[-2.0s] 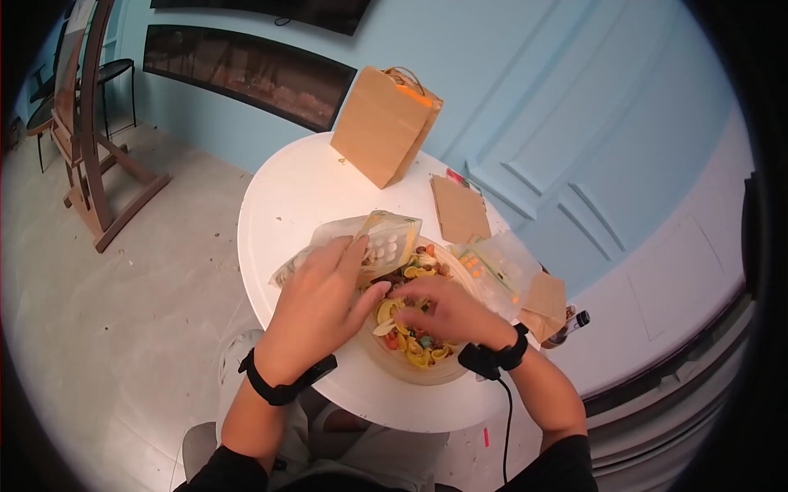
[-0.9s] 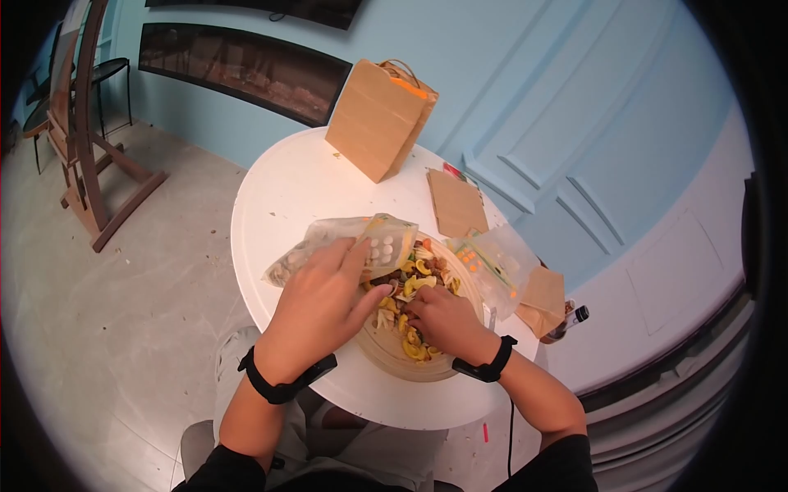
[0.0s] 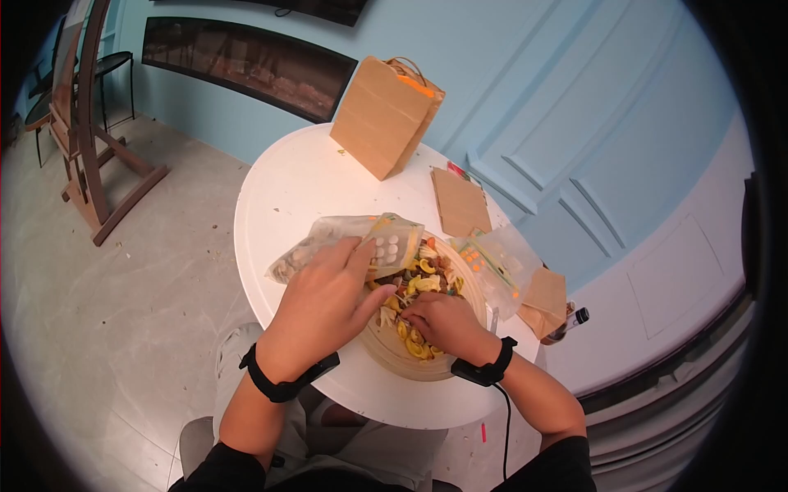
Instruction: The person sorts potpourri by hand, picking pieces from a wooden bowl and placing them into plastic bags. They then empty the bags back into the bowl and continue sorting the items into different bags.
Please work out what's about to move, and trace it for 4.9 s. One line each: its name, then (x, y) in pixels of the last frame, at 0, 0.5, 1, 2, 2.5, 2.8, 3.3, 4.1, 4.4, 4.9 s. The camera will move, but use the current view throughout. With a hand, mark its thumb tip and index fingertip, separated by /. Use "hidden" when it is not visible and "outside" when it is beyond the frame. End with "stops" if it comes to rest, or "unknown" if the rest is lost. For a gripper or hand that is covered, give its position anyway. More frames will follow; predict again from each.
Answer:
right hand: (409, 321)/(407, 317) (400, 325)/(403, 323) (430, 282)/(424, 292) (416, 317)/(418, 309) (423, 314)/(421, 312) (421, 316)/(421, 313) (428, 306)/(426, 301) (402, 310)/(399, 307) (393, 313)/(393, 314) (392, 322)/(397, 318)

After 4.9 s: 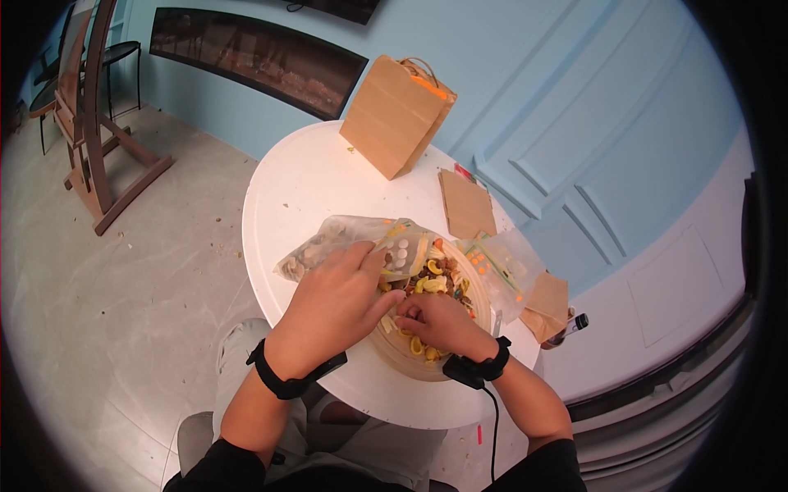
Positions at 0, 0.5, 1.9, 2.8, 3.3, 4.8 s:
translucent zip bag with white dots and potpourri inside: (362, 239) (361, 238) hidden (370, 235) (384, 231) (396, 248)
right hand: (399, 322)/(405, 318) (429, 276)/(429, 277) (403, 326)/(406, 322) (457, 270)/(455, 261) (457, 282)/(448, 272) (452, 328)/(452, 320)

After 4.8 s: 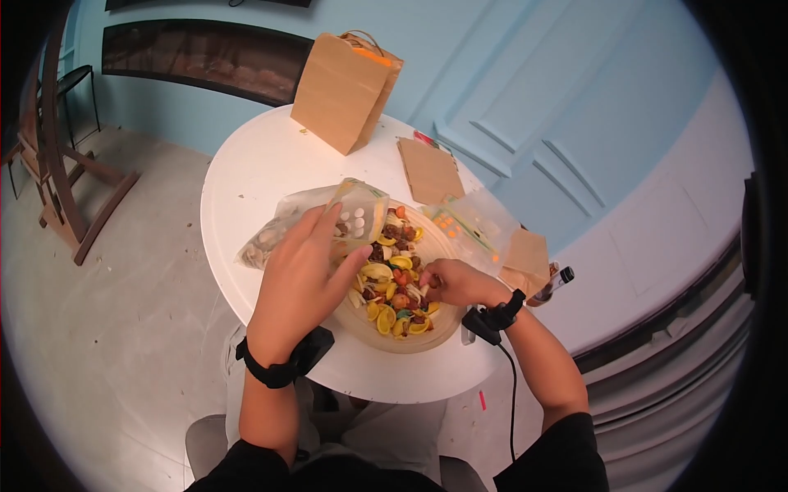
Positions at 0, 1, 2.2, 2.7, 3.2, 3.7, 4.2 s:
translucent zip bag with white dots and potpourri inside: (342, 219) (347, 216) (319, 202) (324, 201) (324, 202) (319, 199) (317, 198)
left hand: (362, 250)/(338, 205) (364, 250)/(343, 204) (325, 229)/(300, 189) (329, 228)/(304, 188) (328, 229)/(302, 190) (320, 225)/(296, 188) (321, 225)/(296, 188)
right hand: (426, 296)/(425, 287) (432, 265)/(425, 249) (421, 272)/(417, 256) (434, 270)/(429, 233) (428, 240)/(424, 229) (404, 251)/(403, 245) (391, 230)/(397, 232)

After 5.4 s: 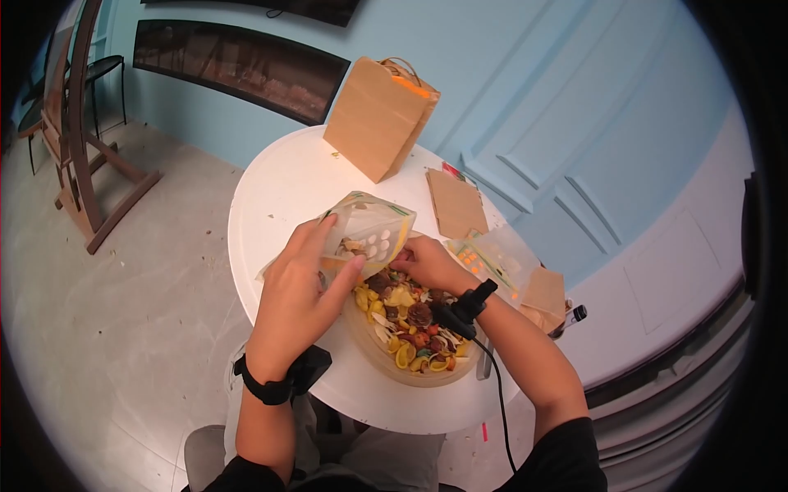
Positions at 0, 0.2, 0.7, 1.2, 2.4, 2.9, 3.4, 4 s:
translucent zip bag with white dots and potpourri inside: (352, 236) (349, 236) (366, 246) (354, 239) (357, 246) stops
left hand: (359, 261)/(333, 222) (356, 262)/(330, 223) (379, 276)/(357, 234) (362, 264)/(338, 225) (371, 270)/(348, 231) unknown
right hand: (392, 264)/(394, 261) (408, 260)/(409, 261) (423, 221)/(418, 215) (411, 263)/(412, 255) (429, 224)/(429, 219) (422, 275)/(418, 267) (436, 246)/(434, 239) (411, 289)/(413, 283)

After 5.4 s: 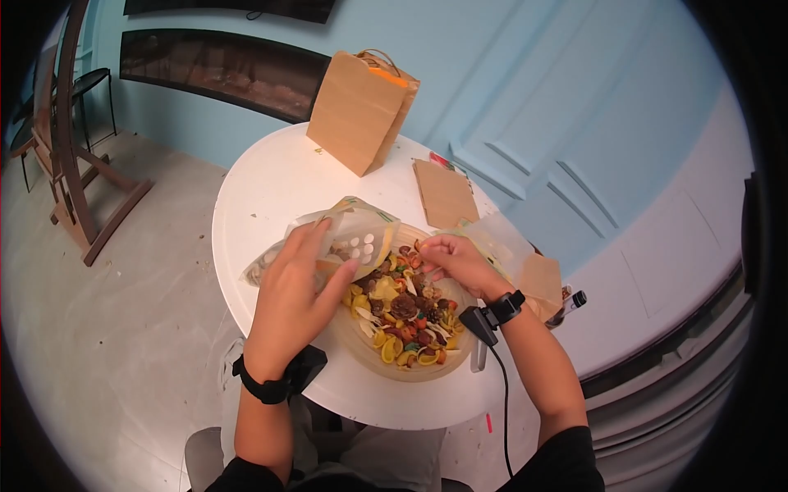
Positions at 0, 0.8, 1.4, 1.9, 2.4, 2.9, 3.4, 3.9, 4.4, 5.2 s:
translucent zip bag with white dots and potpourri inside: (340, 240) (340, 240) (339, 241) (337, 239) (328, 236) (315, 225) (312, 224) (326, 226) stops
left hand: (351, 265)/(328, 224) (352, 266)/(328, 227) (351, 265)/(327, 224) (349, 263)/(325, 220) (339, 260)/(315, 224) (326, 250)/(293, 202) (324, 248)/(290, 204) (336, 252)/(303, 209) stops
right hand: (421, 253)/(420, 254) (419, 256)/(423, 258) (409, 263)/(415, 254) (406, 246)/(407, 237) (404, 250)/(409, 245) (392, 232)/(393, 221) (403, 277)/(407, 265) (374, 285)/(366, 265) (409, 261)/(419, 254) (408, 267)/(406, 258)

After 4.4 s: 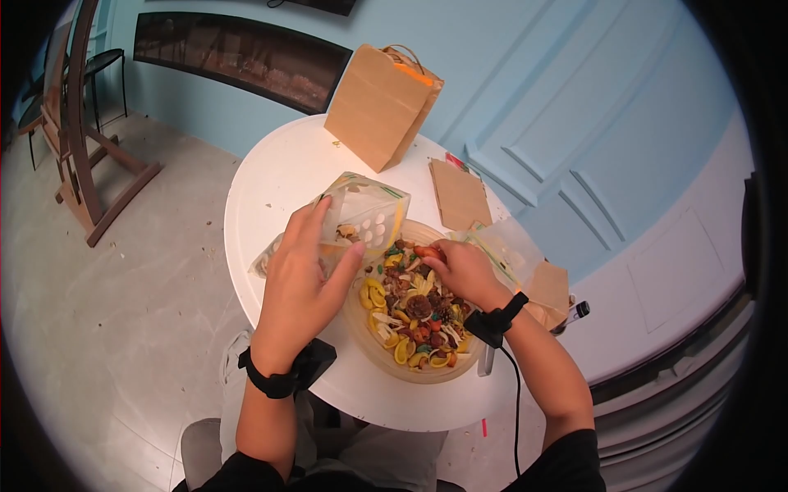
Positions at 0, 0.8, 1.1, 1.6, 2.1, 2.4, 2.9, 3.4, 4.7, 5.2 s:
translucent zip bag with white dots and potpourri inside: (346, 221) (351, 223) (350, 224) (350, 225) (361, 235) (351, 228) (353, 229) (357, 230) hidden (359, 231)
round brown pine cone: (419, 306) (419, 306) (419, 306) (419, 306) (419, 306) (419, 306) (444, 261) (449, 270) stops
left hand: (358, 248)/(327, 205) (363, 249)/(332, 207) (364, 250)/(334, 208) (364, 252)/(334, 209) (379, 274)/(359, 222) (367, 262)/(344, 207) (367, 257)/(342, 207) (370, 255)/(348, 206) unknown
right hand: (425, 261)/(435, 254) (424, 267)/(423, 258) (425, 267)/(427, 264) (440, 245)/(434, 250) (432, 229)/(423, 240) (410, 267)/(411, 266) (435, 278)/(440, 255) (446, 288)/(451, 276) (436, 279)/(438, 262) (430, 320)/(430, 316)

